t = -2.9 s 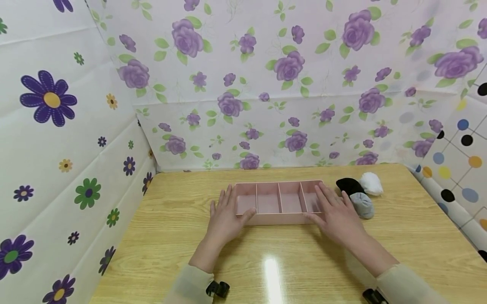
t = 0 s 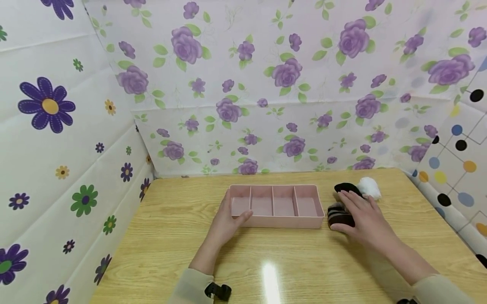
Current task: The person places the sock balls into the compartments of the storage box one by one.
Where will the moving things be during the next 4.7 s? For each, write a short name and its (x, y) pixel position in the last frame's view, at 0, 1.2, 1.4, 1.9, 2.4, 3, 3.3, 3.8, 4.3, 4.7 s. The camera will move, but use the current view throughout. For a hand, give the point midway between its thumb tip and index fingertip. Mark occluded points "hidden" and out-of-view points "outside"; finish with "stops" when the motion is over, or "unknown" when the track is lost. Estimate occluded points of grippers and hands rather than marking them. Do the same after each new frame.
brown striped sock ball: (340, 217) (340, 217) (340, 217) (340, 218) (340, 218) (342, 210) (341, 207) (337, 203) (330, 200) (322, 200)
right hand: (329, 207) (330, 214) (331, 215) (331, 215) (332, 214) (333, 206) (333, 203) (329, 198) (323, 196) (314, 195)

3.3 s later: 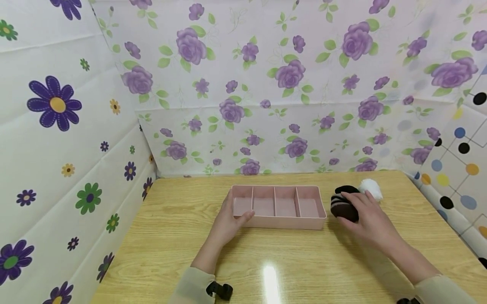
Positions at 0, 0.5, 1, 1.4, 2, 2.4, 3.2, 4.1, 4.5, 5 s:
brown striped sock ball: (344, 208) (341, 203) (333, 201) (325, 201) (316, 201) (312, 202) (310, 202) (311, 203) (309, 204) (309, 207)
right hand: (335, 204) (332, 199) (325, 197) (316, 196) (308, 196) (305, 196) stops

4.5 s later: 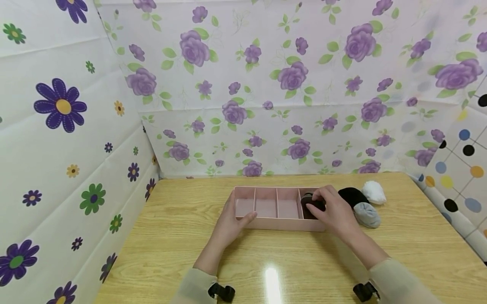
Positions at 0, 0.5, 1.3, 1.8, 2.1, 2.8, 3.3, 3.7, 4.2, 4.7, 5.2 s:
right hand: (307, 203) (307, 201) (328, 199) (342, 200) (347, 199) (354, 202) (357, 206) (357, 208) (357, 209) (356, 210) (354, 212)

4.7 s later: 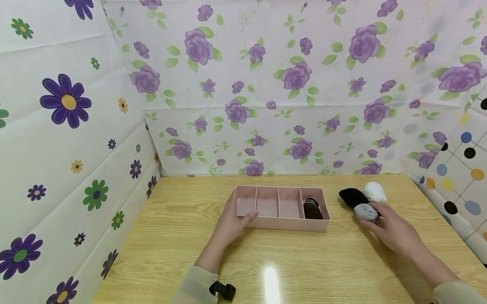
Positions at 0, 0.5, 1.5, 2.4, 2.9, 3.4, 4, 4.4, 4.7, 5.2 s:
gray sock ball: (367, 214) (367, 214) (366, 211) (351, 201) (340, 197) (330, 194) (316, 193) (308, 192) (301, 192) (295, 193)
right hand: (357, 211) (355, 213) (356, 210) (343, 203) (335, 197) (324, 194) (311, 192) (303, 191) (297, 191) (291, 193)

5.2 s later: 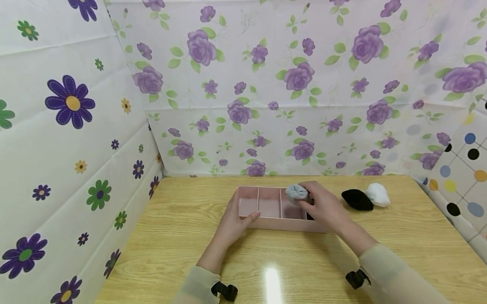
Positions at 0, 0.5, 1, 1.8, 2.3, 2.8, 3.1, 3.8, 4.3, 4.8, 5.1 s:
gray sock ball: (297, 193) (293, 196) (291, 204) stops
right hand: (293, 193) (290, 194) (290, 196) (294, 193) (301, 194) (313, 194) (320, 192) (337, 187) (346, 185) stops

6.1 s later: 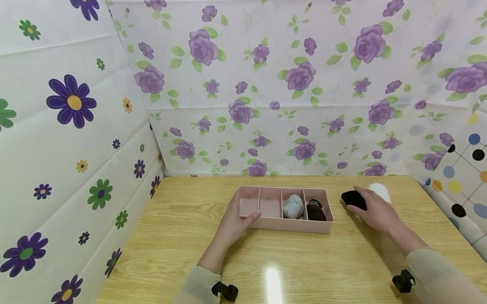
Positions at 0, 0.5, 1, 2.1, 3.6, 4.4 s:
black sock ball: (354, 199) (353, 200) (354, 201) (353, 193) (326, 188) (300, 193)
right hand: (345, 194) (345, 197) (346, 197) (344, 189) (320, 184) (293, 191)

